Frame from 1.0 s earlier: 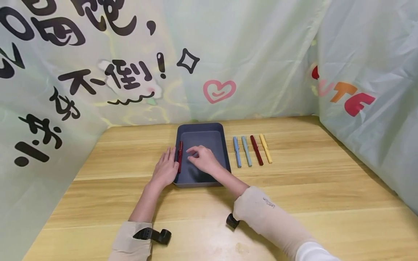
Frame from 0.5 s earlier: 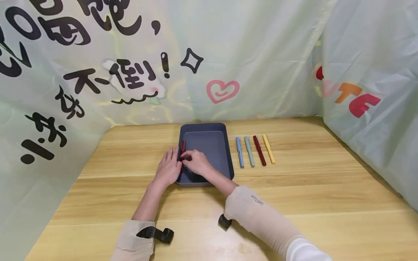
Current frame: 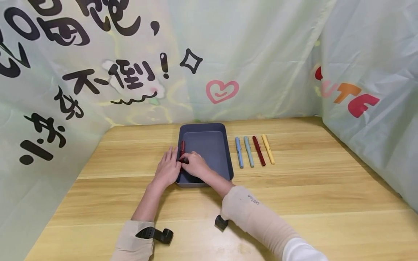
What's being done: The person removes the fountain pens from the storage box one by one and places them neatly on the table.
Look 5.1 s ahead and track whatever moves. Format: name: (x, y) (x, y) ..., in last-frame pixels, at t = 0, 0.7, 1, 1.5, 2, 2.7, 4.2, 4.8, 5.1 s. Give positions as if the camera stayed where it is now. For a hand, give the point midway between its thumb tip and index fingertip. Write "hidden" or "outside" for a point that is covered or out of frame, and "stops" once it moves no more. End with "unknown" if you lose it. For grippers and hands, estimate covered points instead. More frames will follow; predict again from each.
dark red fountain pen: (182, 156) (191, 156) (192, 156) (194, 156) (195, 155) (202, 152) (237, 147) (253, 146) (260, 147)
right hand: (183, 163) (193, 165) (194, 164) (196, 162) (198, 162) (205, 159) (241, 155) (258, 154) (265, 154)

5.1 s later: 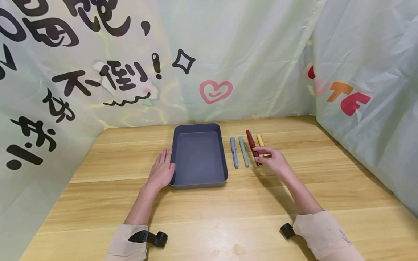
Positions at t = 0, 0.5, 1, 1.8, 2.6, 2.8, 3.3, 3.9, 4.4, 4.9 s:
dark red fountain pen: (254, 146) (262, 145) (270, 145) (273, 149) stops
right hand: (259, 154) (267, 151) (274, 149) (277, 153) stops

